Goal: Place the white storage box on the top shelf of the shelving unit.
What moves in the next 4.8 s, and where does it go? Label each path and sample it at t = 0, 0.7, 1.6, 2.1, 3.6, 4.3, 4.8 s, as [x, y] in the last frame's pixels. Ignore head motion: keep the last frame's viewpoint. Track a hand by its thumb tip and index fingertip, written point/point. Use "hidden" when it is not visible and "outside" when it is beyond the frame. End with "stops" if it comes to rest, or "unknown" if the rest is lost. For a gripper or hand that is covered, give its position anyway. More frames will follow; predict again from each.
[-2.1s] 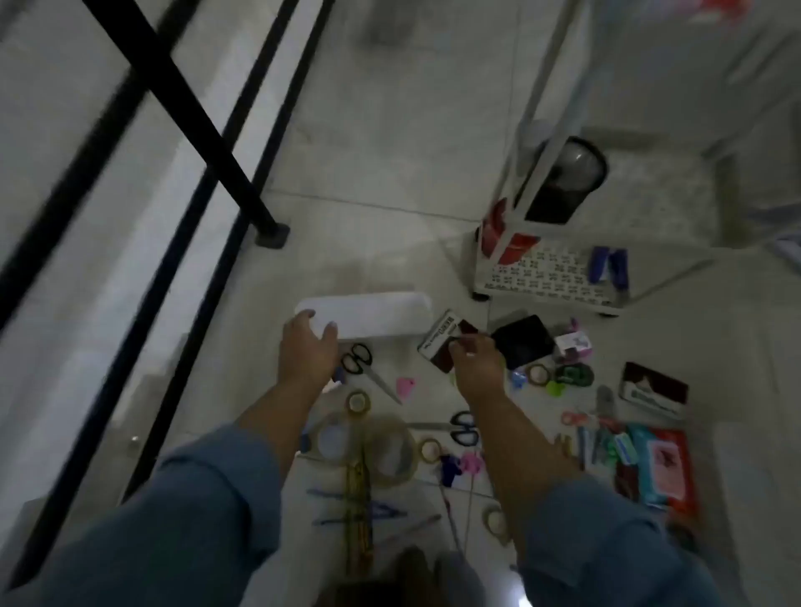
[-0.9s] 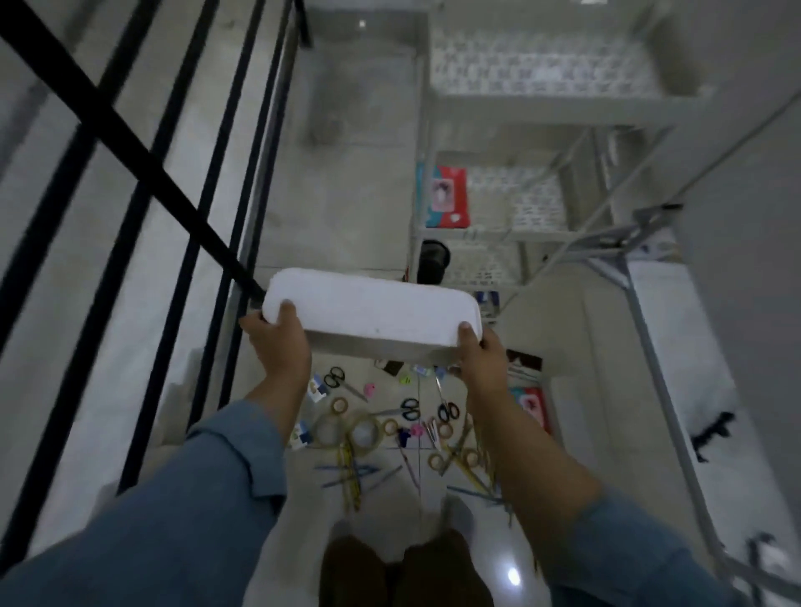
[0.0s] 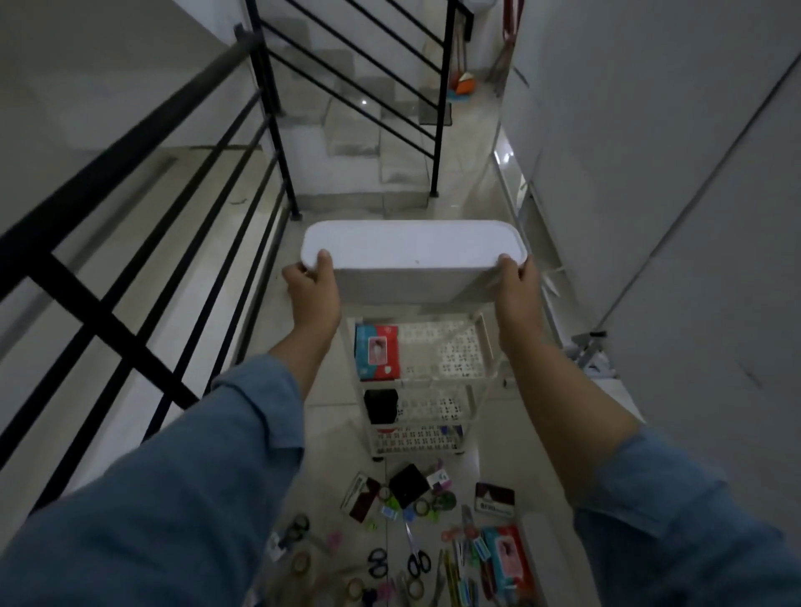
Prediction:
white lidded storage box: [413, 255] [429, 245] [425, 228] stops
white lidded storage box: [548, 553] [548, 553] [548, 553] hidden [579, 540] [459, 355] [430, 245]
left hand: [321, 252]/[312, 265] [366, 243]/[346, 245] [427, 283]/[405, 252] [576, 523]/[571, 497] [531, 490]/[516, 476] [362, 342]/[347, 333] [340, 238]/[332, 237]
right hand: [506, 256]/[509, 249] [486, 241]/[513, 232] [498, 268]/[507, 253] [631, 554]/[625, 544] [648, 601]/outside [569, 363]/[578, 358] [507, 238]/[518, 240]

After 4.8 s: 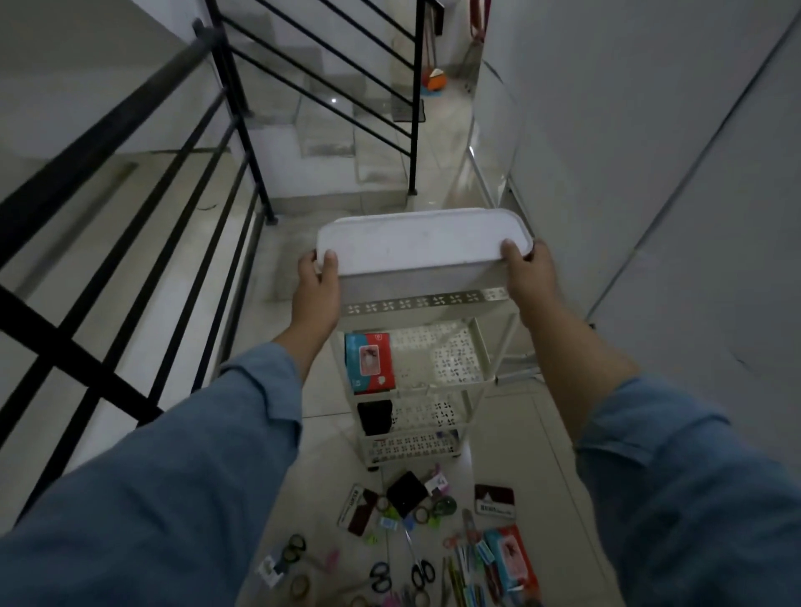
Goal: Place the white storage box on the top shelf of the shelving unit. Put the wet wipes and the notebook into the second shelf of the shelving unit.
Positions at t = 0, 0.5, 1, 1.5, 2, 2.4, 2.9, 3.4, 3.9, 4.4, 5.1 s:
white lidded storage box: [425, 252] [418, 274] [423, 279] stops
red and teal wet wipes pack: [511, 558] [511, 558] [511, 558] [511, 558] [511, 558] [511, 558] [522, 560] [533, 559] [540, 556] [551, 574] hidden
red and teal wet wipes pack: outside outside outside outside outside outside outside outside outside outside [548, 573]
left hand: [328, 249]/[318, 247] [354, 282]/[324, 270] [365, 295]/[341, 264] [509, 493]/[510, 466] outside/[558, 596] [532, 596]/[527, 580] [523, 576]/[511, 550] [533, 579]/[520, 556] [535, 565]/[531, 547] [560, 589]/[559, 580] [532, 546]/[528, 543]
right hand: [507, 240]/[516, 242] [489, 267]/[513, 247] [495, 284]/[500, 265] [588, 487]/[578, 473] outside outside outside outside outside [562, 603]/[587, 594] [543, 566]/[546, 554]

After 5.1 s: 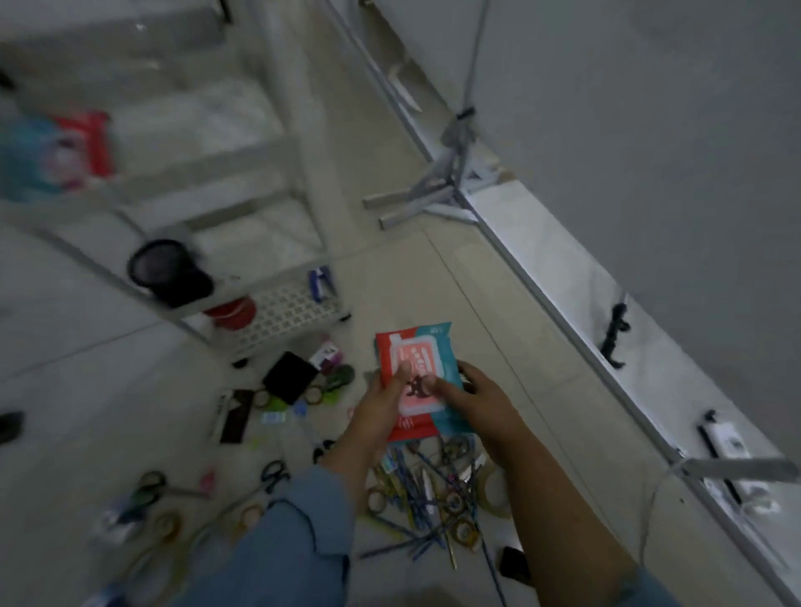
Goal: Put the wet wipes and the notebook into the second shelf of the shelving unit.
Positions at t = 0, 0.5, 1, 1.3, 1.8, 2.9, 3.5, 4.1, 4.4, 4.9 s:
red and teal wet wipes pack: [421, 380] [29, 241] outside [8, 119] [30, 123] [25, 133] [38, 139] stops
left hand: [412, 363]/[413, 366] [13, 248]/[76, 273] outside outside outside outside [78, 340]/[94, 327] [234, 489]/[231, 473] [273, 443]/[264, 434] [253, 412]/[241, 406]
right hand: [425, 381]/[430, 365] [107, 269]/[142, 252] outside/[57, 75] [11, 120]/[81, 120] [30, 139]/[82, 114] [6, 111]/[43, 104] [169, 300]/[166, 299] [322, 462]/[322, 457] [340, 421]/[341, 421] [376, 372]/[382, 352]

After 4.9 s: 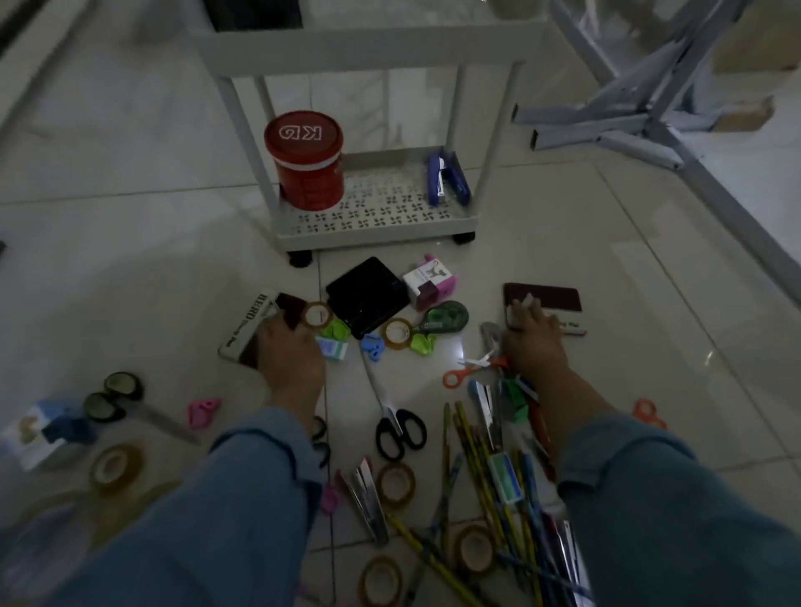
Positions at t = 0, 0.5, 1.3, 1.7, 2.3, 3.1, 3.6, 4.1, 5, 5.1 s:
maroon and white stamp pad box: [260, 328] [274, 320] [291, 310] [354, 329] hidden hidden hidden hidden hidden hidden
maroon and white stamp pad box: [544, 308] [546, 318] [437, 272] [385, 315] [391, 286] hidden hidden outside outside outside
left hand: [302, 327]/[285, 315] [290, 344]/[230, 327] [295, 324]/[283, 319] [364, 301]/[368, 298] [378, 283]/[374, 281] unknown
right hand: [502, 327]/[513, 301] [517, 320]/[581, 325] [440, 296]/[449, 277] [404, 334]/[391, 308] [407, 289]/[402, 265] unknown

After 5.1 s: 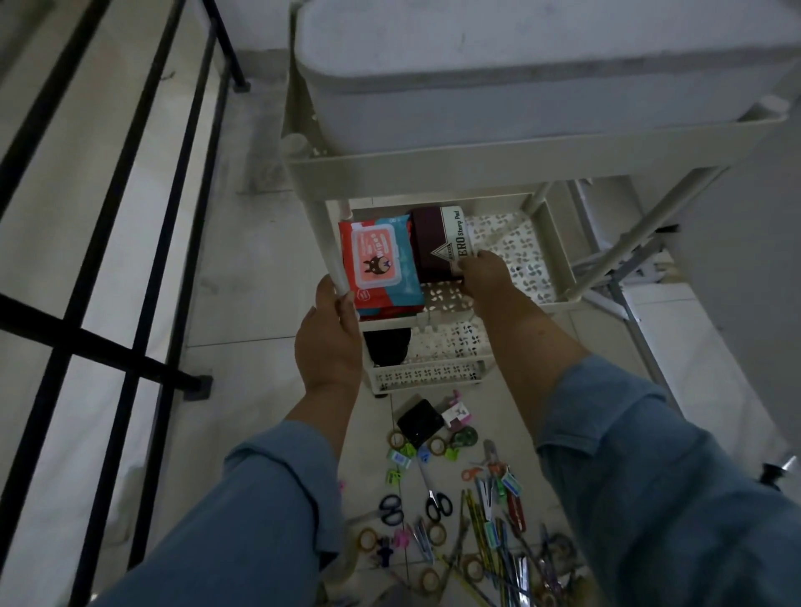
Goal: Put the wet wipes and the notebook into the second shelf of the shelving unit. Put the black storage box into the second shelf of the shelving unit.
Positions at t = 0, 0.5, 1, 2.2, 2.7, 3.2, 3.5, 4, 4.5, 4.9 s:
large black boxy hole punch: [419, 422] [419, 422] [419, 422] [419, 422] [419, 422] [427, 423] [424, 439] [485, 456] [528, 281] [529, 242]
small black boxy hole punch: hidden hidden hidden outside [520, 547] [489, 466] [489, 465] [547, 445] [583, 403] [580, 406]
left hand: [345, 292]/[330, 274] [366, 337]/[330, 312] [532, 568]/[524, 532] [508, 601]/[503, 582] [448, 508]/[442, 495] [426, 424]/[408, 400] [421, 445]/[410, 431] [480, 460]/[476, 437] [512, 286]/[502, 247] [517, 245]/[515, 209]
right hand: [461, 268]/[459, 263] [500, 283]/[498, 267] [617, 567]/[611, 562] outside [522, 549]/[528, 553] [490, 459]/[491, 456] [489, 459]/[489, 452] [548, 443]/[542, 436] [585, 399]/[579, 395] [581, 402]/[577, 398]

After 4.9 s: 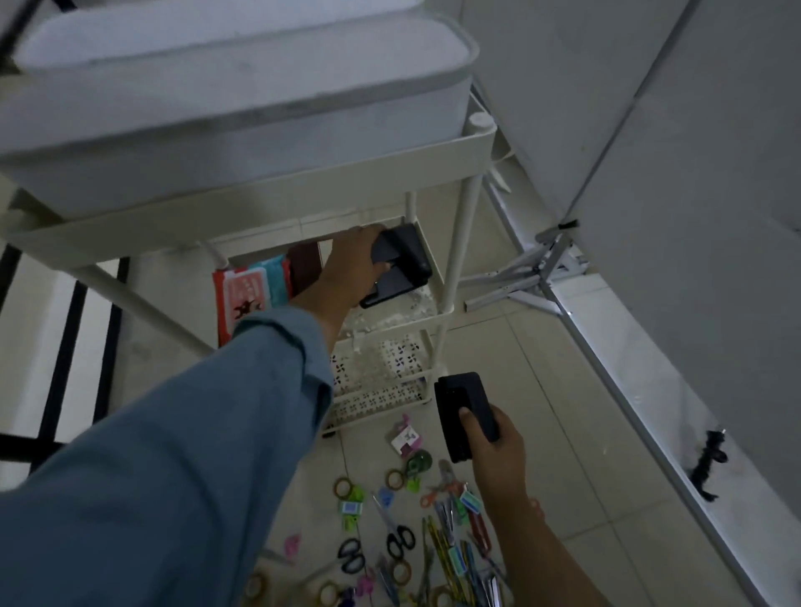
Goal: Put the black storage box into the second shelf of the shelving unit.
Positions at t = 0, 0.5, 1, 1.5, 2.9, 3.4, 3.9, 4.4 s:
large black boxy hole punch: [396, 263] [407, 271] [396, 257] [389, 251] [374, 245] stops
small black boxy hole punch: [466, 414] [472, 419] [467, 418] [465, 422] [391, 277] [394, 279] [390, 287] [383, 288]
left hand: [384, 267]/[380, 233] [400, 280]/[399, 238] [360, 275]/[389, 232] [363, 270]/[378, 226] [336, 359]/[317, 313] [336, 366]/[316, 331] [338, 360]/[317, 316] [338, 361]/[316, 315]
right hand: [465, 411]/[462, 407] [470, 415]/[469, 408] [466, 415]/[464, 409] [465, 420]/[467, 402] [402, 270]/[399, 263] [376, 296]/[385, 266] [374, 304]/[380, 267] [372, 308]/[379, 264]

